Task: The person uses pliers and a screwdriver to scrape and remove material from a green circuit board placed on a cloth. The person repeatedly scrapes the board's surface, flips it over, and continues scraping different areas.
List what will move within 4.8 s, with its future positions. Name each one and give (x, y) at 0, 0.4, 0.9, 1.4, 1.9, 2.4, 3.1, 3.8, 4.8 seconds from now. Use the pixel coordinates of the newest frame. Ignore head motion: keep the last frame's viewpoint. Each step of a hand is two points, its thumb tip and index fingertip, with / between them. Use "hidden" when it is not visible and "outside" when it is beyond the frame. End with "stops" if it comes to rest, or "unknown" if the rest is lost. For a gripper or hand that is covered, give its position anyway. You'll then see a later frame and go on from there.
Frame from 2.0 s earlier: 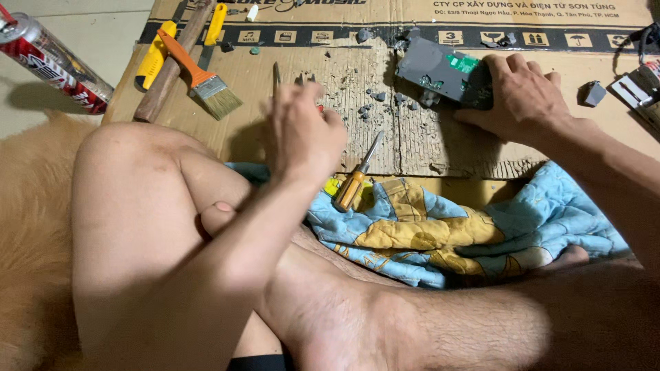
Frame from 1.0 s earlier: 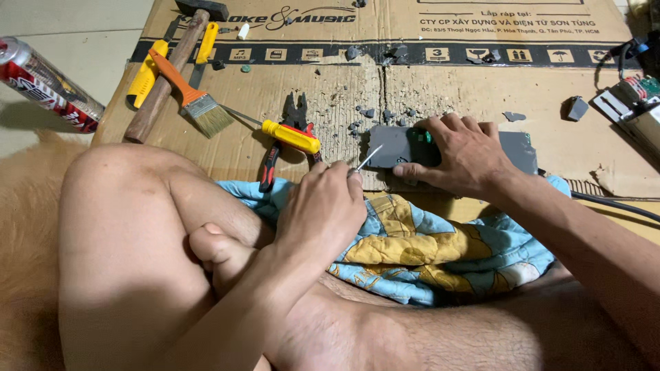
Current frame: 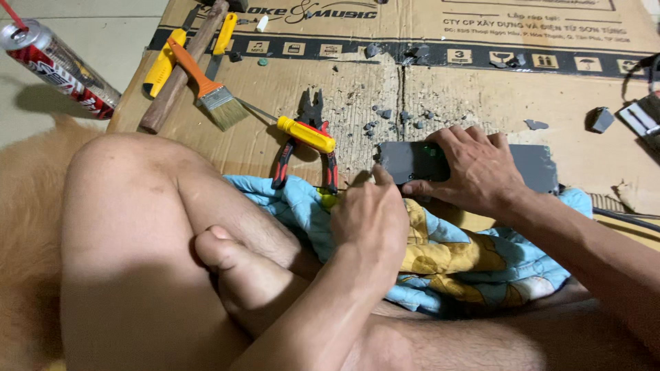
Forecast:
grey-coated green circuit board: (466, 168) (464, 168) (466, 169) (465, 168) (468, 169) (460, 172) (455, 176) (466, 168) (466, 169)
small orange-handled screwdriver: (363, 188) (364, 183) (365, 178) (362, 177) (360, 175) (357, 174) (362, 188) hidden hidden
left hand: (383, 202)/(372, 171) (387, 187)/(383, 178) (370, 188)/(370, 161) (370, 205)/(375, 171) (374, 169)/(380, 163) (363, 175)/(366, 167) (366, 196)/(377, 178) (388, 173)/(399, 167) (393, 182)/(390, 163)
right hand: (404, 191)/(431, 142) (404, 186)/(430, 142) (402, 186)/(430, 141) (404, 187)/(431, 143) (403, 180)/(434, 141) (375, 151)/(399, 136) (422, 110)/(448, 96) (403, 186)/(437, 138) (409, 187)/(438, 142)

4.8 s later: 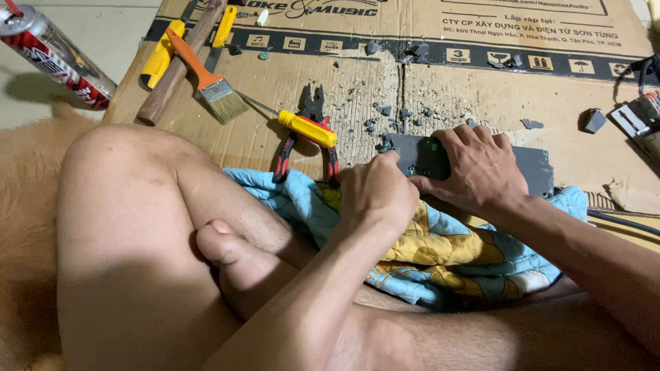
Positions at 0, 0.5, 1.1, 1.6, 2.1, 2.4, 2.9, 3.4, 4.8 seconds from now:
grey-coated green circuit board: (466, 165) (468, 165) (464, 175) (458, 182) (460, 181) (461, 180) (461, 180) (471, 176) (463, 178)
small orange-handled screwdriver: hidden hidden (355, 167) (359, 180) (361, 183) (362, 180) (352, 178) hidden (338, 159)
left hand: (396, 176)/(392, 159) (410, 176)/(404, 162) (358, 148)/(357, 143) (366, 166)/(371, 174) (373, 168)/(378, 179) (374, 169)/(376, 178) (371, 166)/(376, 174) (373, 169)/(376, 180) (346, 156)/(344, 165)
right hand: (409, 182)/(437, 139) (425, 184)/(438, 137) (408, 194)/(428, 151) (388, 172)/(390, 159) (390, 167)/(387, 160) (394, 176)/(378, 169) (396, 188)/(370, 176) (388, 180)/(384, 166) (413, 216)/(403, 145)

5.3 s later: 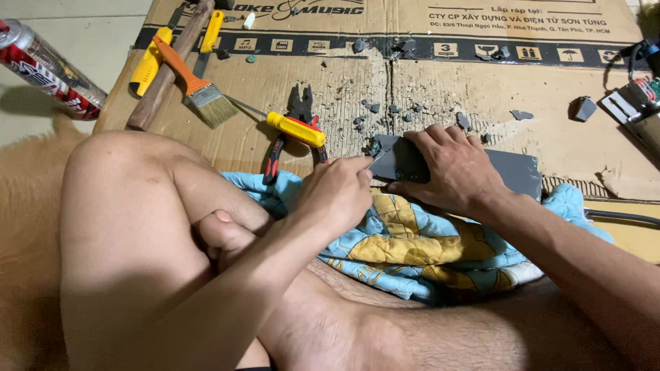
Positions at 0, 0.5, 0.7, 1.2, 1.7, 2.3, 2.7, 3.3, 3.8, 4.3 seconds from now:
grey-coated green circuit board: (455, 168) (454, 167) (457, 169) (453, 167) (454, 168) (455, 167) (455, 167) (438, 186) (450, 176) (462, 172)
small orange-handled screwdriver: (356, 171) (359, 174) (364, 172) (359, 187) (364, 179) (370, 169) (367, 171) (362, 173) (359, 175) (373, 185)
left hand: (369, 178)/(383, 170) (363, 161)/(369, 165) (363, 161)/(370, 166) (355, 193)/(369, 182) (369, 187)/(379, 179) (370, 183)/(377, 161) (374, 167)/(379, 158) (371, 129)/(375, 137) (358, 177)/(368, 167) (376, 189)/(386, 180)
right hand: (390, 191)/(408, 135) (394, 149)/(388, 132) (387, 144)/(381, 141) (398, 181)/(432, 147) (401, 189)/(426, 141) (403, 189)/(427, 140) (402, 187)/(427, 141) (392, 221)/(398, 164) (404, 203)/(416, 147) (400, 189)/(433, 143)

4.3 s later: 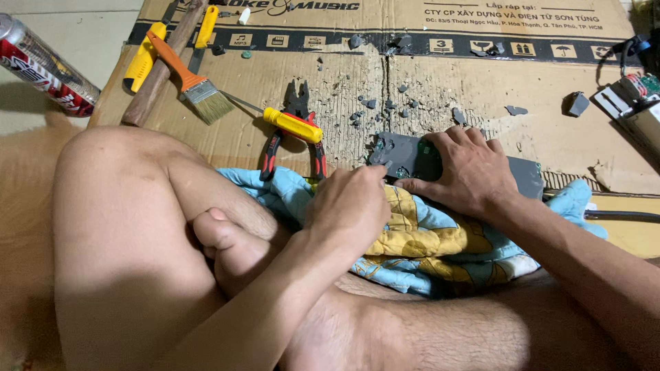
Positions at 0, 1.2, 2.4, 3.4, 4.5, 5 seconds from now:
small orange-handled screwdriver: (369, 180) (383, 169) (374, 164) (366, 179) (358, 178) (373, 175)
left hand: (372, 184)/(382, 175) (390, 191)/(392, 165) (367, 177)/(388, 154) (368, 180)/(376, 185) (355, 207)/(372, 178) (375, 183)/(378, 167)
right hand: (396, 185)/(429, 138) (401, 184)/(428, 141) (401, 183)/(425, 139) (401, 129)/(405, 126) (415, 204)/(414, 133) (417, 200)/(416, 136)

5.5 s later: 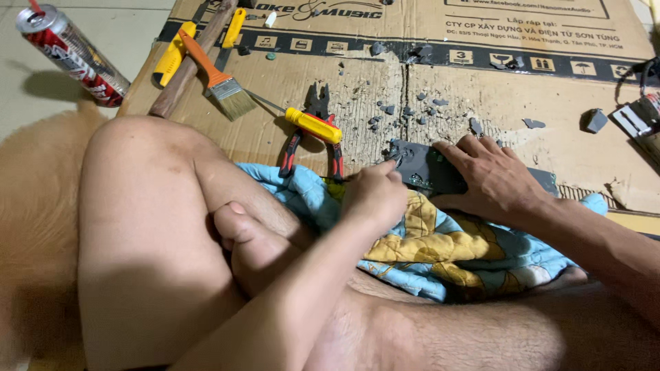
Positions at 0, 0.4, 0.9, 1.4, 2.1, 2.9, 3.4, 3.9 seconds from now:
small orange-handled screwdriver: (386, 172) (380, 175) (373, 178) (370, 183) (377, 181) (384, 184) (381, 177) (389, 173)
left hand: (392, 179)/(394, 166) (370, 168)/(372, 156) (373, 181)/(385, 173) (372, 182)/(382, 176) (378, 196)/(379, 180) (394, 201)/(392, 179) (382, 194)/(385, 172) (397, 190)/(398, 175)
right hand: (431, 206)/(434, 141) (426, 205)/(439, 140) (399, 186)/(436, 139) (406, 195)/(423, 140) stops

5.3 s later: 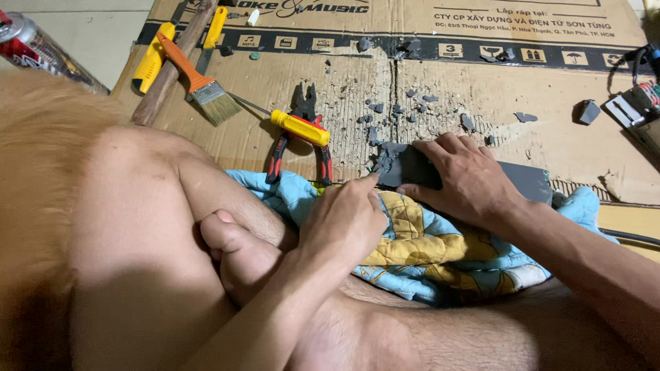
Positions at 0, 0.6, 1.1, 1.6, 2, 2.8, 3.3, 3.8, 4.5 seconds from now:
small orange-handled screwdriver: (366, 184) (375, 172) (368, 179) (369, 177) (369, 174) (371, 170) (373, 170) (375, 173) (380, 168)
left hand: (369, 191)/(376, 181) (378, 189)/(384, 169) (371, 195)/(376, 177) (371, 187)/(377, 169) (372, 185)/(377, 166) (374, 174)/(375, 155) (380, 181)/(385, 162) (381, 174)/(384, 159) (389, 173)/(392, 164)

